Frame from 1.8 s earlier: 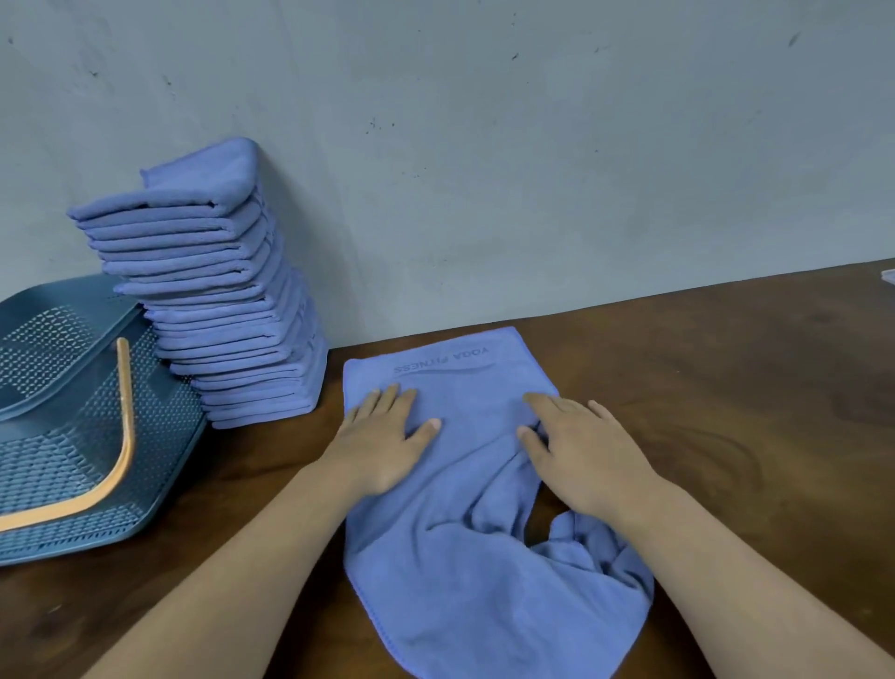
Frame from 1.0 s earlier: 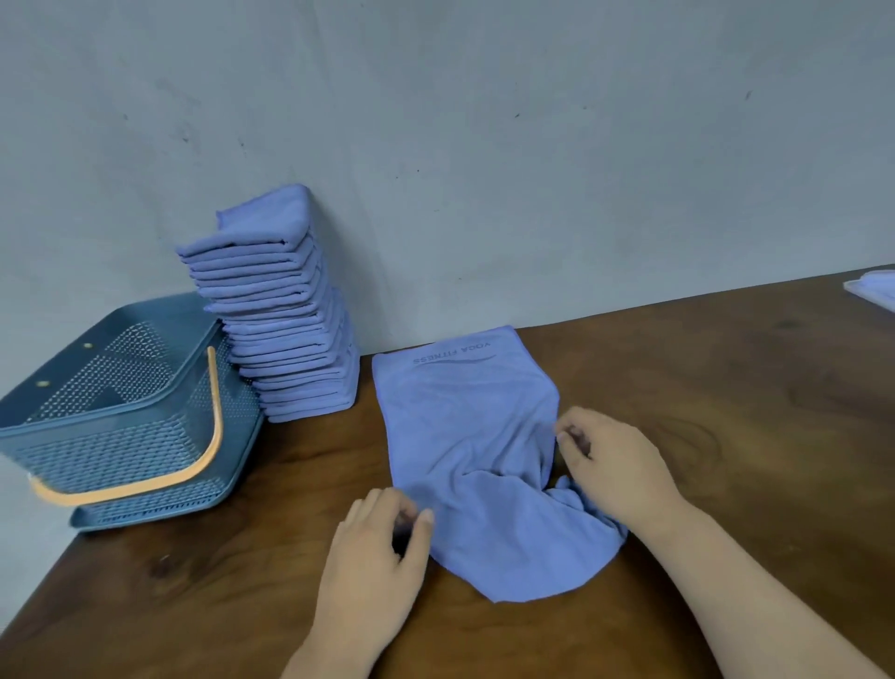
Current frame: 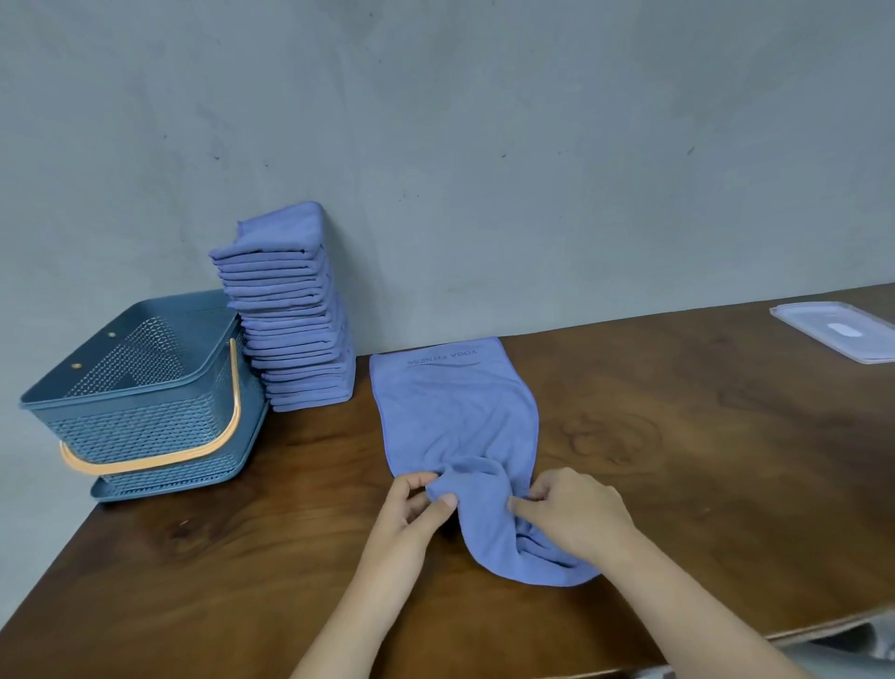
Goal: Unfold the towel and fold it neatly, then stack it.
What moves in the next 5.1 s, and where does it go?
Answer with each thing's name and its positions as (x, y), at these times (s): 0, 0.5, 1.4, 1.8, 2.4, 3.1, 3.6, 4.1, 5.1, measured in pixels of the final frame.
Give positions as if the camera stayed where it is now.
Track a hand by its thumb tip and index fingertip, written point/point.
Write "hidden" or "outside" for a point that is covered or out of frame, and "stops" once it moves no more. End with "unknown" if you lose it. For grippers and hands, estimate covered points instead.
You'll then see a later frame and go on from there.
blue yoga towel: (468, 459) (470, 464) (490, 516) (490, 520) (489, 522) (482, 511) (474, 498) (468, 494) (468, 510)
left hand: (455, 501)/(445, 485) (400, 489)/(395, 490) (419, 546)/(408, 552) (403, 508)/(410, 499) (377, 540)/(390, 521) (413, 595)/(418, 608) (355, 505)/(377, 540) (342, 458)/(368, 482) (468, 512)/(449, 462)
right hand: (513, 495)/(538, 520) (567, 456)/(558, 464) (585, 531)/(576, 539) (577, 513)/(567, 503) (567, 566)/(549, 547) outside/(527, 635) (611, 544)/(622, 560) (574, 438)/(555, 453) (486, 520)/(476, 467)

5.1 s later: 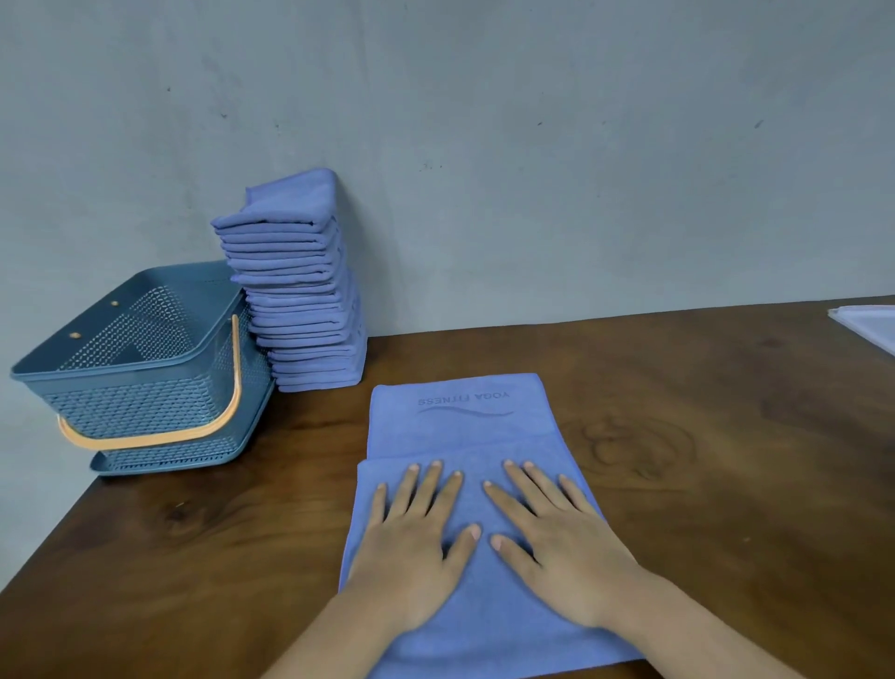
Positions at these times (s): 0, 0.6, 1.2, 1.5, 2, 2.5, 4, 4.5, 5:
blue yoga towel: (475, 518) (474, 514) (472, 497) (469, 500) (473, 487) stops
left hand: (475, 520)/(458, 462) (426, 425)/(412, 393) (406, 431)/(408, 432) (397, 465)/(390, 460) (399, 416)/(387, 428) (384, 429)/(378, 409) (382, 426)/(387, 413) (372, 395)/(385, 394) (372, 425)/(388, 424)
right hand: (495, 532)/(487, 471) (494, 432)/(485, 401) (527, 425)/(518, 423) (537, 454)/(532, 444) (538, 408)/(547, 414) (537, 413)/(521, 409) (526, 414)/(527, 389) (538, 406)/(524, 398) (540, 391)/(527, 379)

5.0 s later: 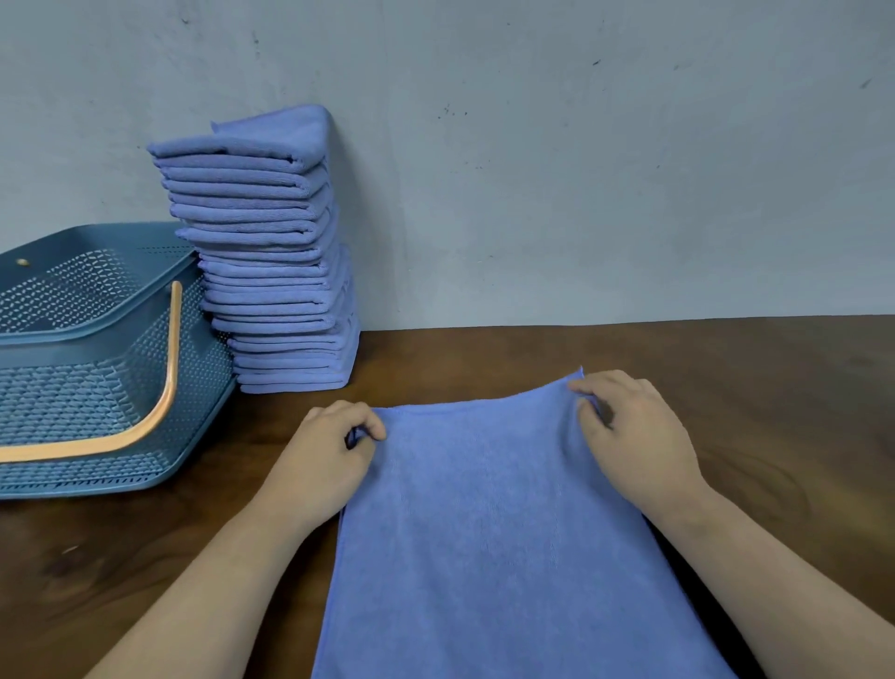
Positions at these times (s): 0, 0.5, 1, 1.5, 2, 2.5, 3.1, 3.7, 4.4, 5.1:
blue yoga towel: (496, 535) (495, 537) (494, 535) (493, 541) (480, 538) (488, 532) (485, 547) (482, 546) (474, 555) (482, 575)
left hand: (360, 443)/(381, 443) (379, 432)/(383, 409) (369, 424)/(371, 395) (432, 447)/(426, 414) (434, 448)/(416, 400) (464, 483)/(465, 429) (374, 430)/(359, 390) (410, 448)/(397, 402) (411, 593)/(403, 504) outside
right hand: (588, 408)/(569, 391) (571, 421)/(566, 394) (573, 421)/(568, 392) (537, 405)/(517, 390) (518, 383)/(513, 391) (503, 483)/(482, 441) (554, 420)/(552, 381) (550, 469)/(536, 402) (508, 580)/(490, 494) outside/(552, 664)

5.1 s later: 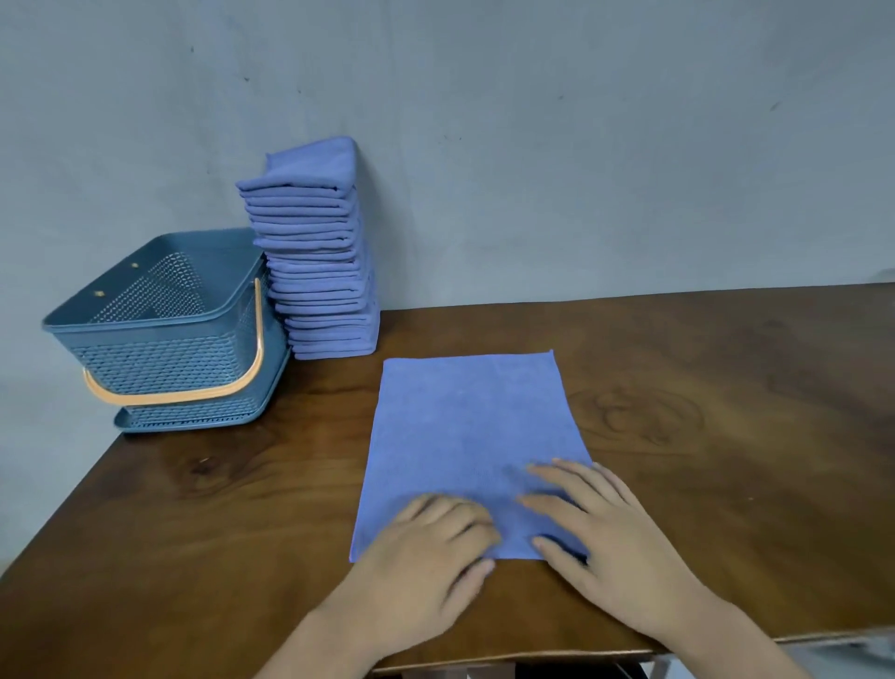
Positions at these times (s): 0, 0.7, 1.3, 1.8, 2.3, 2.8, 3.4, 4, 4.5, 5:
blue yoga towel: (475, 455) (481, 443) (484, 412) (479, 400) (480, 401) (475, 401) (488, 405) (492, 466) stops
left hand: (493, 566)/(498, 543) (457, 539)/(460, 524) (384, 401)/(394, 407) (400, 378)/(403, 363) (424, 375)/(418, 350) (415, 411)/(414, 374) (505, 417)/(496, 370) (517, 489)/(500, 419) (499, 410)/(503, 417) (501, 433)/(508, 419)
right hand: (535, 535)/(517, 502) (587, 533)/(565, 515) (601, 393)/(584, 402) (557, 372)/(546, 362) (539, 372)/(537, 345) (538, 412)/(532, 370) (534, 388)/(542, 384) (569, 432)/(566, 437) (566, 426)/(590, 454) (569, 421)/(590, 450)

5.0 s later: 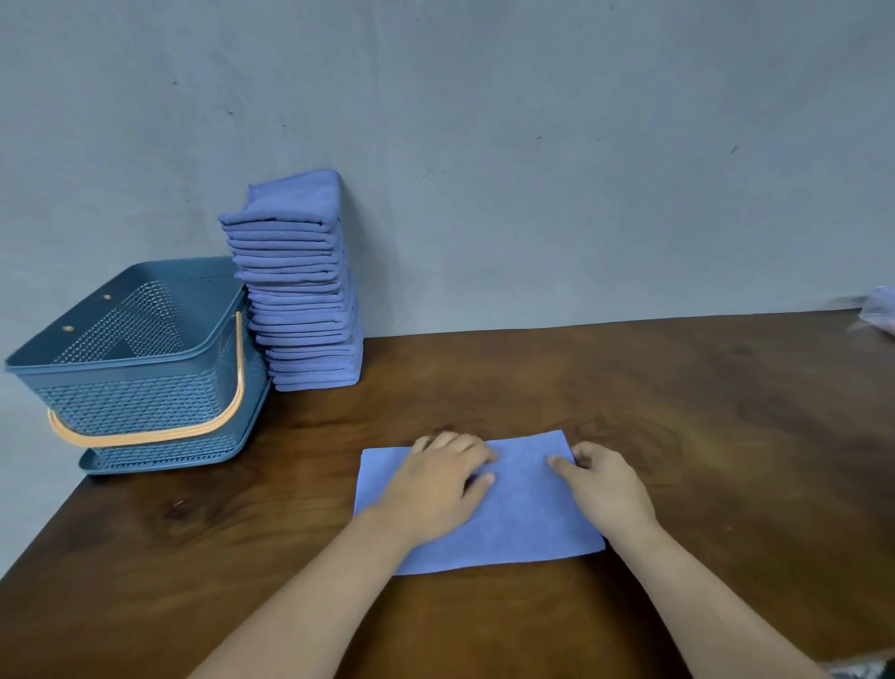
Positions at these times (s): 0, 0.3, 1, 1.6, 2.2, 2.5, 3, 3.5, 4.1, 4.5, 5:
blue yoga towel: (482, 504) (467, 500) (404, 515) (406, 507) (405, 505) (406, 505) (408, 502) (410, 501) (390, 411) (311, 270) (290, 178)
left hand: (488, 468)/(495, 453) (385, 480)/(378, 440) (340, 470)/(354, 456) (364, 481)/(369, 459) (369, 471)/(359, 490) (370, 466)/(358, 483) (354, 458)/(347, 461) (365, 462)/(356, 471) (330, 380)/(339, 400) (232, 226)/(242, 262) (249, 185)/(241, 188)
right hand: (555, 454)/(576, 483) (550, 438)/(548, 447) (386, 470)/(383, 460) (385, 537)/(399, 461) (369, 542)/(397, 458) (370, 546)/(398, 459) (440, 470)/(438, 443) (432, 467)/(440, 463) (409, 361)/(418, 334) (347, 223)/(370, 200) (316, 170)/(330, 172)

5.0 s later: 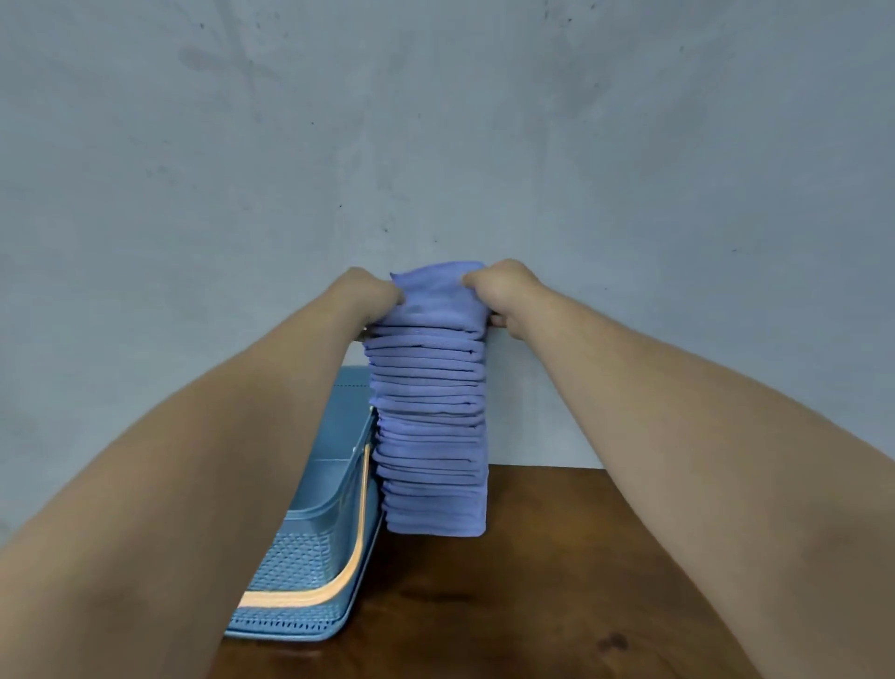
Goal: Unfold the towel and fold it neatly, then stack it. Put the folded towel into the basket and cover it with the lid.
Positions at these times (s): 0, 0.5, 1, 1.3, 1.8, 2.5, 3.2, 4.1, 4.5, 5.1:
blue yoga towel: (438, 294) (433, 303) (431, 304) (431, 304) (431, 304) (431, 304) (431, 304) (431, 304) (451, 305) (492, 261)
teal basket with orange handles: (322, 518) (322, 518) (322, 518) (247, 526) (302, 677) outside outside (559, 619) stops
bunch of folded blue towels: (428, 350) (428, 350) (428, 350) (428, 350) (428, 350) (428, 350) (428, 350) (428, 350) (439, 349) (502, 268)
left hand: (396, 302)/(386, 304) (378, 292)/(386, 285) (296, 368)/(285, 388) (234, 480)/(190, 523) (287, 490)/(289, 497) (420, 479)/(391, 498) (492, 465)/(472, 503) (437, 291)/(429, 302) (457, 322)/(455, 314) (443, 222)/(420, 242)
right hand: (468, 287)/(476, 286) (482, 288)/(476, 263) (372, 358)/(353, 349) (279, 539)/(269, 510) (395, 518)/(432, 564) (563, 484)/(587, 522) (548, 488)/(563, 517) (483, 288)/(488, 361) (449, 322)/(459, 362) (520, 244)/(498, 249)

